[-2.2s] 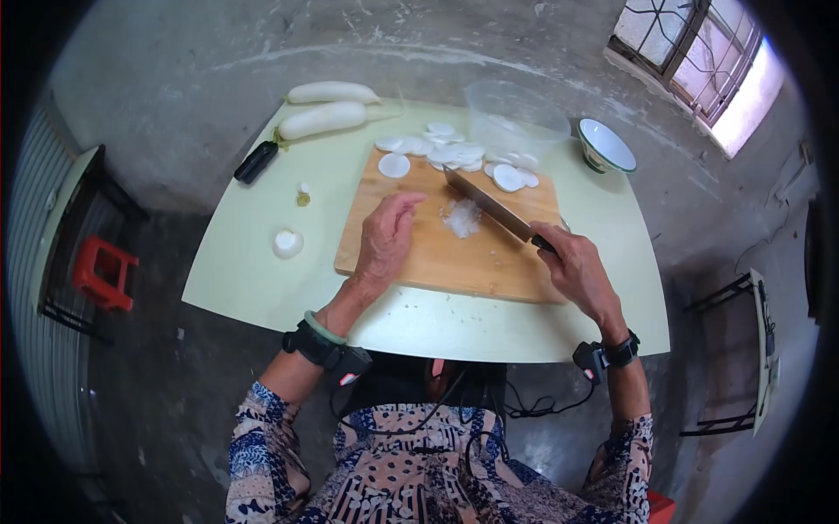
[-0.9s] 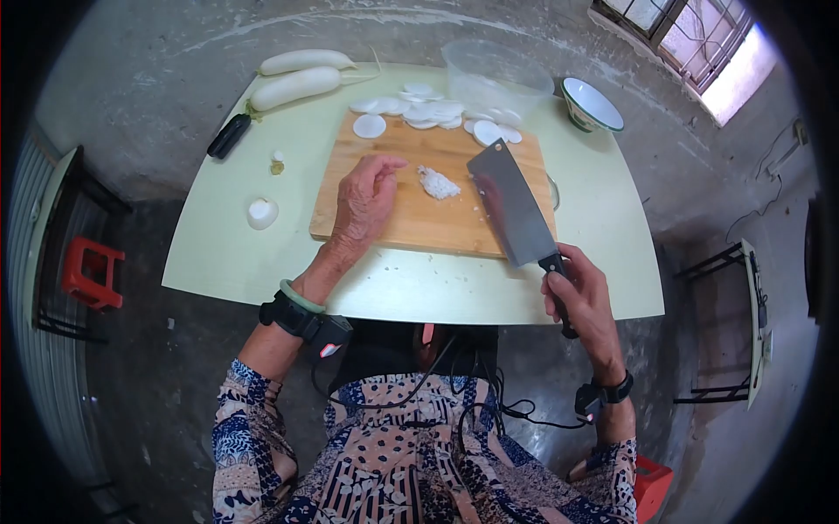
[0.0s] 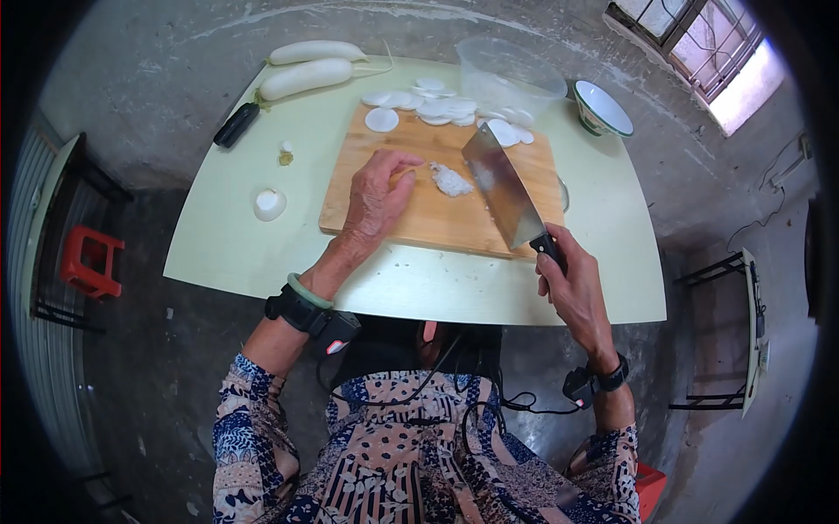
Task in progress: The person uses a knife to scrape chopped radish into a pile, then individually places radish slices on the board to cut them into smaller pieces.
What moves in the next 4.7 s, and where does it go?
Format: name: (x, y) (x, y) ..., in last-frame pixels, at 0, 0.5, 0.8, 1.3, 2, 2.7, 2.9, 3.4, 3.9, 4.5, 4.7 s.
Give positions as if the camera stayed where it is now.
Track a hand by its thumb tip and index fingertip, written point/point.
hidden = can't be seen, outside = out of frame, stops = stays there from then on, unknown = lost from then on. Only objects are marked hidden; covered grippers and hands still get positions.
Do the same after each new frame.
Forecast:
cleaver with black handle: (507, 194) (508, 193) (507, 187) (508, 184) (503, 185) (499, 183) stops
right hand: (544, 257)/(539, 233) (542, 254)/(538, 229) (543, 250)/(539, 224) (544, 246)/(540, 221) (540, 245)/(537, 218) stops

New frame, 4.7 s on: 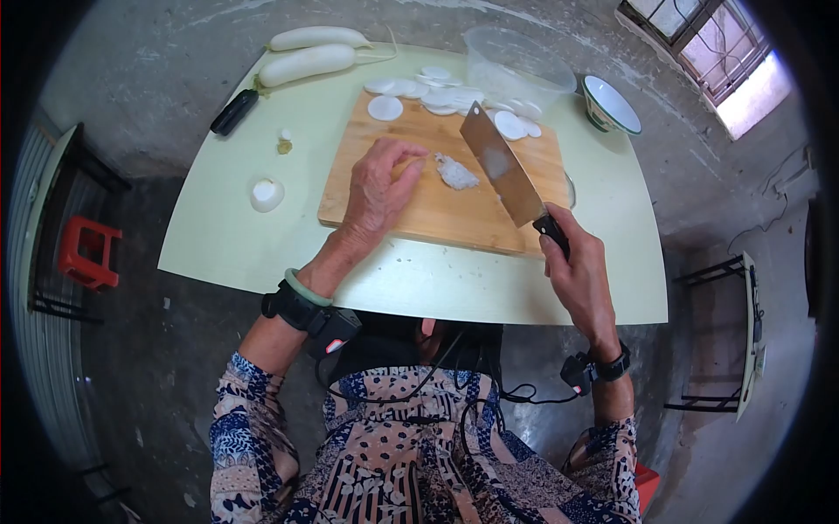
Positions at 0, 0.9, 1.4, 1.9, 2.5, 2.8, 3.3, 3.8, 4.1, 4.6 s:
cleaver with black handle: (506, 173) (484, 153) (451, 165) (447, 166) (491, 159) (518, 173) (546, 195) (544, 231) (524, 224) (503, 209)
left hand: (416, 163)/(417, 152) (437, 185)/(432, 177) (419, 186)/(411, 181) (422, 188)/(415, 186) (428, 182)/(423, 182) (424, 182)/(417, 177) (419, 181)/(420, 174) (418, 178)/(429, 154) (435, 182)/(437, 150) (480, 177)/(465, 139)
right hand: (547, 240)/(546, 211) (523, 231)/(518, 200) (497, 234)/(493, 202) (495, 228)/(488, 194) (535, 234)/(532, 198) (549, 236)/(548, 203) (574, 266)/(572, 238) (559, 291)/(558, 271) (538, 285)/(535, 266) (516, 268)/(512, 246)

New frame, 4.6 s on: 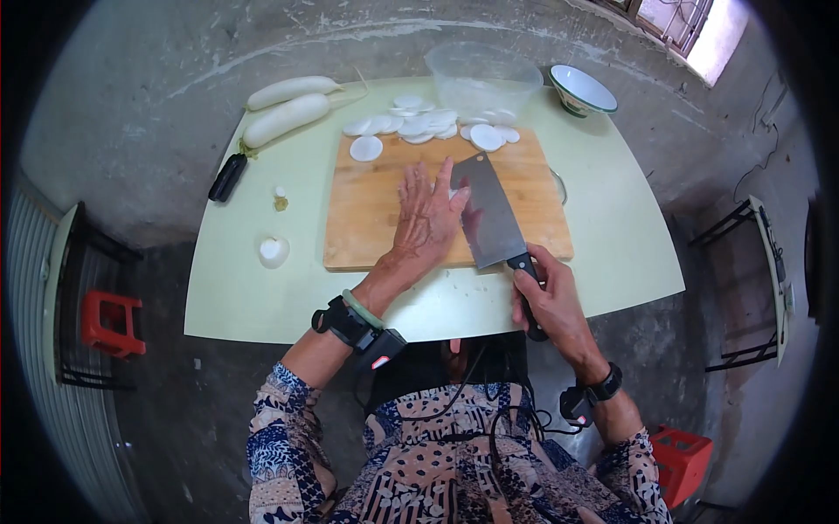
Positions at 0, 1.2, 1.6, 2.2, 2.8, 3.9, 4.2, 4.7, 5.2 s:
cleaver with black handle: (490, 219) (520, 218) (569, 142) (529, 58) (537, 81) (539, 51) (529, 58) (567, 97) (567, 95)
pile of chopped radish: (455, 195) (501, 196) (551, 116) (515, 42) (508, 53) hidden hidden hidden hidden
left hand: (464, 194)/(443, 161) (406, 132)/(425, 132) (507, 71)/(505, 82) (557, 56)/(556, 51) (551, 71)/(547, 59) (478, 25)/(520, 50) (458, 15)/(500, 34) (493, 61)/(492, 54) (504, 71)/(501, 63)
right hand: (514, 272)/(508, 252) (563, 261)/(546, 248) (618, 192)/(595, 177) (553, 92)/(543, 87) (554, 101)/(543, 96) (562, 91)/(547, 86) (556, 101)/(543, 96) (578, 135)/(575, 136) (573, 138)/(571, 135)

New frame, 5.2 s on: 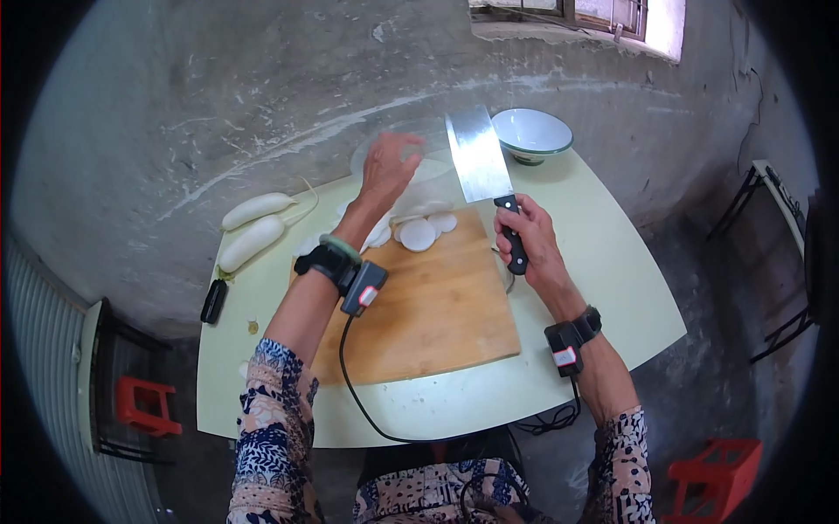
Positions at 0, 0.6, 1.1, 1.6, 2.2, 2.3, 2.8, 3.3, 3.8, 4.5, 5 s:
cleaver with black handle: (482, 162) (480, 165) (483, 165) (485, 163) (484, 162) (483, 164) (478, 167) (490, 156) (488, 164) (375, 243) (372, 250)
small round radish slice: hidden hidden hidden hidden (433, 243) (416, 264) (376, 313) stops
large round radish slice: hidden hidden hidden hidden hidden (422, 236) (422, 236) (432, 239) (440, 243) (376, 306) (373, 298)
left hand: (418, 154)/(414, 146) (424, 250)/(426, 231) (417, 246)/(417, 229) (435, 232)/(429, 227) (422, 238)/(417, 234) (405, 254)/(399, 253) (418, 249)/(409, 242) (455, 220)/(430, 217) (428, 243)/(412, 244) (374, 309)/(360, 295) (381, 308)/(372, 292)
right hand: (499, 212)/(500, 206) (494, 213)/(496, 206) (495, 214)/(498, 208) (496, 211)/(497, 204) (496, 210)/(498, 204) (495, 211)/(497, 204) (490, 214)/(491, 208) (499, 207)/(500, 199) (497, 213)/(498, 207) (432, 283)/(426, 273) (430, 285)/(423, 276)

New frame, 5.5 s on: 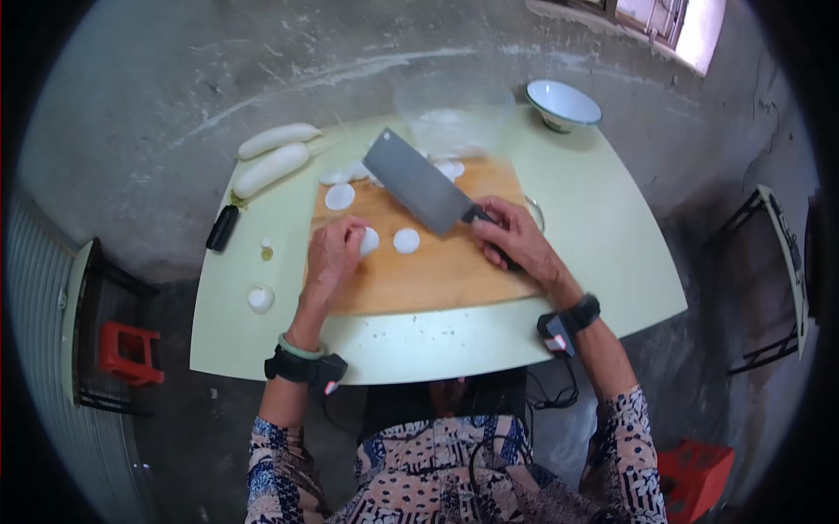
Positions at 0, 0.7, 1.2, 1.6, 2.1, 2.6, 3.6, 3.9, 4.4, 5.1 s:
cleaver with black handle: (423, 185) (428, 186) (430, 185) (433, 186) (431, 185) (429, 185) (425, 188) (425, 190) (419, 227) (402, 225)
small round radish slice: (406, 241) (403, 246) (398, 238) (395, 231) (417, 256) (417, 256) (419, 256) (417, 251) (425, 252) (425, 252)
large round radish slice: (367, 240) (353, 246) (343, 250) stops
thin round radish slice: hidden hidden hidden hidden (406, 239) (385, 231) (379, 228) stops
left hand: (362, 231)/(363, 227) (408, 256)/(409, 233) (407, 255)/(416, 239) (387, 237)/(398, 224) (399, 247)/(406, 227) (377, 237)/(376, 213) (410, 261)/(404, 245) (413, 263)/(405, 249) (412, 263)/(410, 255) (406, 261)/(403, 256)
right hand: (473, 225)/(468, 220) (474, 221)/(471, 221) (475, 224)/(468, 219) (475, 222)/(466, 217) (475, 225)/(469, 218) (473, 226)/(468, 217) (471, 225)/(467, 219) (469, 233)/(466, 223) (472, 279)/(464, 245) (457, 276)/(441, 233)

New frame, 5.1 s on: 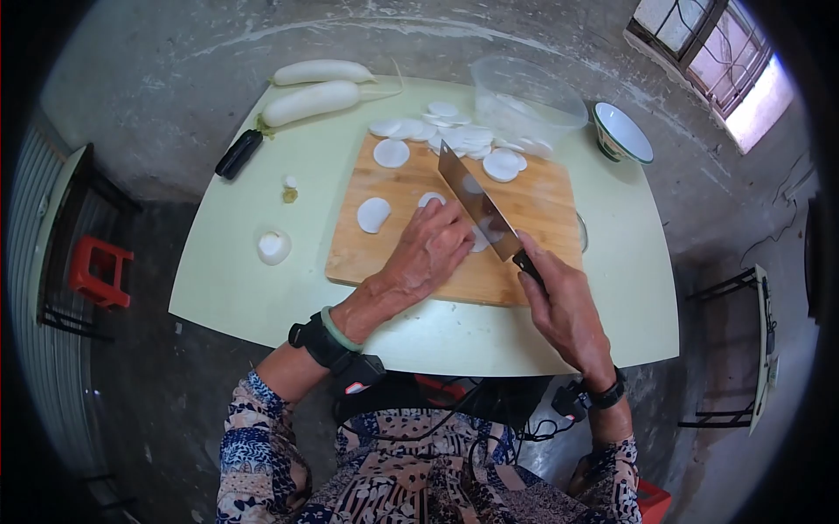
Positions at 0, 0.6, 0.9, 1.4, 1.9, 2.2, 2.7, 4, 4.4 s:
cleaver with black handle: (482, 208) (485, 207) (481, 207) (487, 188) (487, 194) (476, 210) (473, 210) (469, 206) (464, 211)
left hand: (462, 245)/(462, 240) (462, 245)/(461, 237) (462, 245)/(459, 237) (457, 242)/(454, 234) (456, 244)/(451, 235) stops
right hand: (527, 278)/(524, 230) (527, 280)/(526, 231) (524, 279)/(524, 230) (528, 280)/(530, 229) (524, 283)/(526, 234) (516, 284)/(517, 238) (512, 283)/(511, 238) (511, 280)/(510, 236) (505, 279)/(495, 238)

